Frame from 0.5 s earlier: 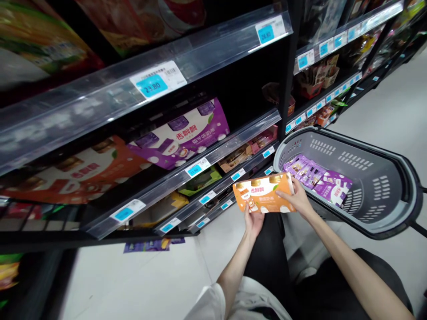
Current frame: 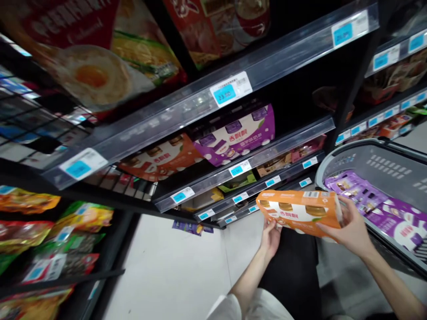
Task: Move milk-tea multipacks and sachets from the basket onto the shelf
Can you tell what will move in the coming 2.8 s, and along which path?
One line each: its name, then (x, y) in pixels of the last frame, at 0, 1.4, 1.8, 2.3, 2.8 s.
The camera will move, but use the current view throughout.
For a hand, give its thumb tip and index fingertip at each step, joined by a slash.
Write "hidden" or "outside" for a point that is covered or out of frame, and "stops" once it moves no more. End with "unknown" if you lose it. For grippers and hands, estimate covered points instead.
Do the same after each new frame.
orange milk-tea multipack: (300, 212) (246, 231) (179, 204) (161, 181) (171, 166)
left hand: (276, 221)/(272, 213) (232, 236)/(238, 220) (173, 215)/(155, 191) (163, 188)/(149, 169) (169, 174)/(162, 164)
right hand: (318, 223)/(332, 198) (307, 232)/(299, 209) (305, 229)/(296, 211) (304, 228)/(295, 213) (308, 229)/(298, 213)

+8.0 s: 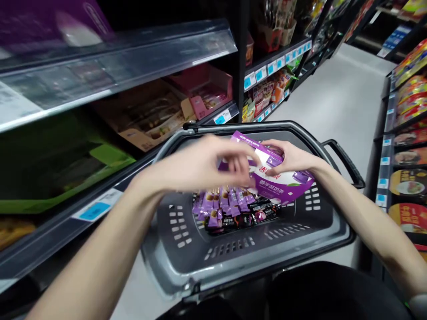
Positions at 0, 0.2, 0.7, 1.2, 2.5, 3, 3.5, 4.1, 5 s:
purple milk-tea multipack: (272, 171) (266, 177) (262, 184) (239, 124) (240, 140) (240, 142) (240, 143) (240, 144) (259, 144)
left hand: (255, 182)/(257, 169) (240, 145)/(231, 124) (242, 164)/(236, 147) (190, 114)/(186, 108) (184, 120)/(196, 120) (189, 121)/(200, 124) (189, 122)/(200, 126) (189, 123)/(201, 124) (229, 161)/(191, 127)
right hand: (269, 174)/(259, 146) (272, 179)/(258, 151) (275, 180)/(256, 157) (297, 132)/(280, 124) (294, 130)/(274, 128) (291, 132)/(272, 132) (291, 131)/(272, 131) (291, 133)/(272, 132) (292, 147)/(303, 116)

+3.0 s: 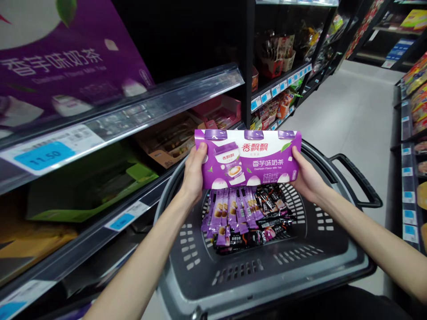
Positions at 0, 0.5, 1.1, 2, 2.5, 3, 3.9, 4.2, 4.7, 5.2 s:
purple milk-tea multipack: (248, 158) (247, 159) (247, 160) (264, 160) (266, 164) (268, 164) (264, 147) (260, 150) (248, 150) (250, 166)
left hand: (204, 142)/(213, 144) (203, 144)/(213, 145) (203, 144)/(213, 144) (237, 176)/(206, 148) (215, 163)/(195, 151) (207, 173)/(189, 164) (224, 166)/(206, 146) (223, 160)/(212, 146) (206, 160)/(210, 135) (234, 183)/(211, 138)
right hand: (293, 147)/(277, 148) (294, 147)/(277, 147) (294, 149)/(277, 148) (295, 161)/(305, 133) (320, 166)/(329, 154) (333, 166)/(345, 155) unknown

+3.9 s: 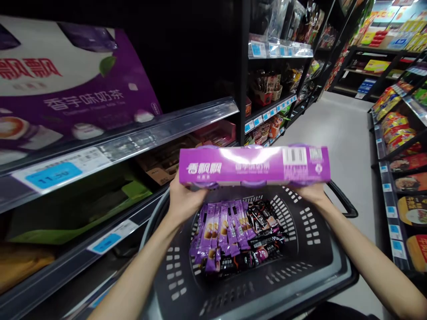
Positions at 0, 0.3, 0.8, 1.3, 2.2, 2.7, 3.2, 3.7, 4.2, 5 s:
purple milk-tea multipack: (254, 166) (251, 169) (241, 169) (242, 184) (240, 181) (236, 174) (236, 173) (236, 188) (244, 167) (254, 168)
left hand: (218, 184)/(202, 166) (217, 179)/(208, 165) (203, 179)/(207, 156) (227, 200)/(207, 159) (221, 198)/(202, 159) (179, 172)/(205, 155) (198, 166)/(207, 167) unknown

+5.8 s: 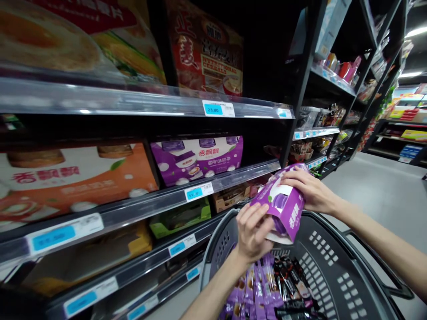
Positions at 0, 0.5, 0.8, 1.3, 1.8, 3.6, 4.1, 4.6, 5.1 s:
purple milk-tea multipack: (280, 203) (269, 153) (260, 145) (274, 153) (268, 152) (257, 148) (256, 155) stops
purple milk-tea multipack: (200, 158) (200, 158) (200, 158) (200, 158) (190, 158) (188, 159) (189, 165) stops
left hand: (276, 230)/(274, 225) (286, 250)/(290, 251) (292, 264)/(292, 263) (251, 163)/(256, 159) (235, 151)/(239, 146) (246, 143)/(233, 133) (258, 148)/(251, 128) (256, 271)/(258, 269) (271, 285)/(276, 279)
right hand: (290, 198)/(279, 183) (283, 153)/(271, 136) (280, 145)/(266, 131) (285, 155)/(268, 141) (281, 154)/(270, 138) (271, 168)/(272, 161) (290, 203)/(287, 195) (291, 262)/(280, 248) (327, 273)/(317, 257)

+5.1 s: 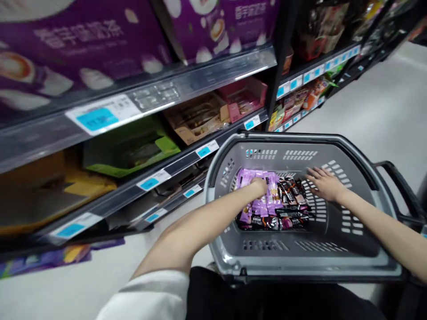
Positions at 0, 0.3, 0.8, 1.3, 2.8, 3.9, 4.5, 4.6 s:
purple milk-tea sachet: hidden hidden (294, 163) (289, 156) (280, 162) (287, 162) stops
right hand: (310, 188)/(304, 177) (313, 196)/(310, 189) (277, 184)/(275, 181) (273, 176)/(276, 182) (277, 176)/(277, 172) (286, 169)/(288, 167) (289, 168)/(291, 166) (290, 168)/(291, 166)

